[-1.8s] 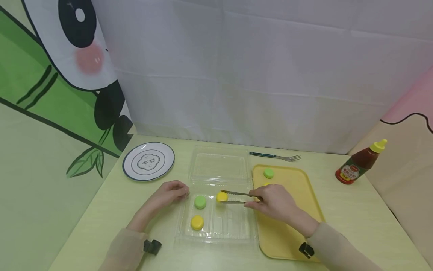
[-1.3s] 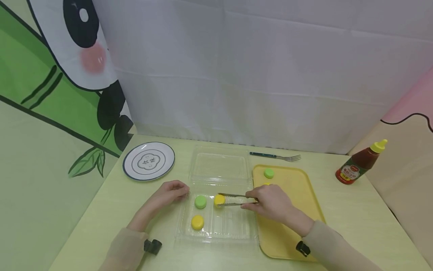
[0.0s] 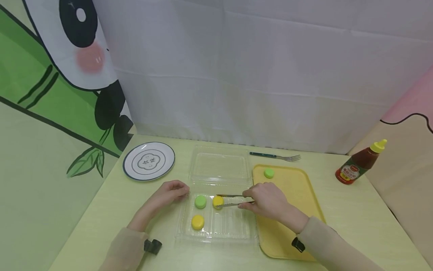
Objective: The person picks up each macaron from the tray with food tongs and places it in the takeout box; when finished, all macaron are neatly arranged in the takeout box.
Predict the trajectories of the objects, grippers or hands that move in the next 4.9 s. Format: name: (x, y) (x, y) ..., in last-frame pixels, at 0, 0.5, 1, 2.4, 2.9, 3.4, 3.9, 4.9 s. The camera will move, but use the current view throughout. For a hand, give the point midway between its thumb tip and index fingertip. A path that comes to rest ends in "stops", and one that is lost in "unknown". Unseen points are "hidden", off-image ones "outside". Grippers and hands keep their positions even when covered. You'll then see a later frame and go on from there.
metal food tongs: (237, 200) (237, 200) (237, 200) (245, 193) (264, 180) (278, 170) (286, 169) (288, 174)
right hand: (239, 205) (238, 205) (237, 205) (243, 197) (264, 188) (277, 178) (283, 173) (284, 177)

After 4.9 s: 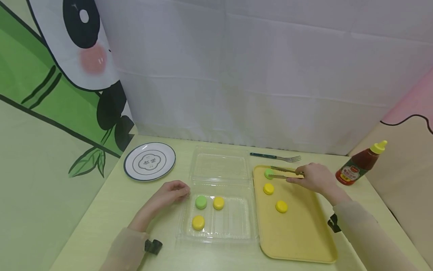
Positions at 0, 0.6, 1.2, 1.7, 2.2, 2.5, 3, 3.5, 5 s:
metal food tongs: (289, 174) (288, 175) (288, 174) (288, 174) (289, 173) (290, 173) (286, 170) (274, 173) (241, 205)
green macaron: (269, 174) (269, 174) (269, 174) (269, 174) (270, 173) (271, 172) (266, 170) (254, 174) (221, 209)
right hand: (285, 177) (284, 178) (284, 178) (284, 178) (285, 178) (286, 177) (286, 178) (276, 181) (245, 209)

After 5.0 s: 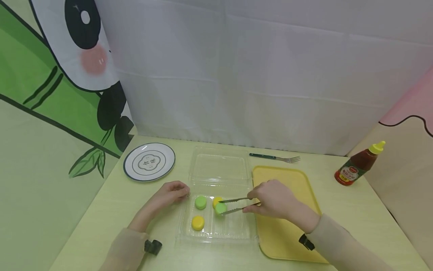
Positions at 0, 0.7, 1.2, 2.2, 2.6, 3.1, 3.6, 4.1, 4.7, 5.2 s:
metal food tongs: (241, 205) (237, 215) (237, 217) (238, 214) (244, 208) (266, 198) (293, 198) (301, 202) stops
green macaron: (221, 209) (218, 221) stops
right hand: (245, 208) (239, 217) (239, 218) (238, 214) (245, 210) (264, 200) (291, 202) (300, 205) stops

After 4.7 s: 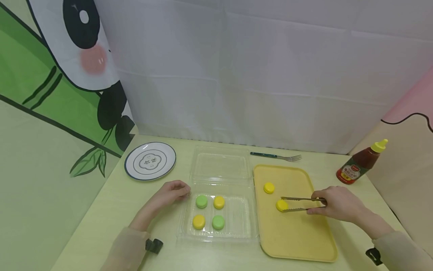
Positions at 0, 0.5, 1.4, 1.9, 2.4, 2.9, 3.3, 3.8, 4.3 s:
metal food tongs: (303, 204) (303, 204) (303, 204) (303, 204) (304, 201) (301, 193) (295, 186) (283, 186) (272, 187)
yellow macaron: (282, 205) (282, 205) (282, 205) (282, 205) (283, 202) (280, 194) (273, 188) (261, 187) (250, 190)
right hand: (302, 207) (302, 207) (301, 207) (302, 207) (303, 204) (303, 198) (298, 193) (289, 191) (278, 191)

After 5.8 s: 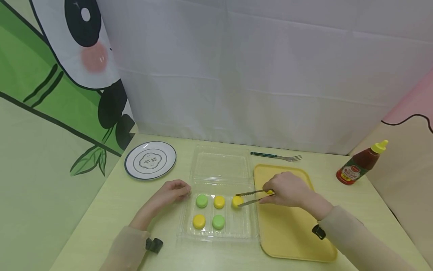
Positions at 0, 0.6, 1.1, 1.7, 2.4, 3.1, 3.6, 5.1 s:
metal food tongs: (256, 196) (255, 197) (255, 197) (255, 197) (255, 197) (256, 196) (256, 195) (276, 180)
right hand: (261, 199) (259, 201) (258, 200) (258, 200) (257, 201) (258, 202) (259, 201) (275, 184)

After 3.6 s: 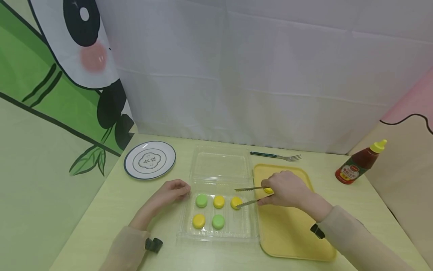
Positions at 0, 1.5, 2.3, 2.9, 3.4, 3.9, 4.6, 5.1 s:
metal food tongs: (256, 194) (275, 180) (284, 180) (288, 183) stops
right hand: (258, 200) (275, 183) (283, 184) (286, 187) (286, 189) stops

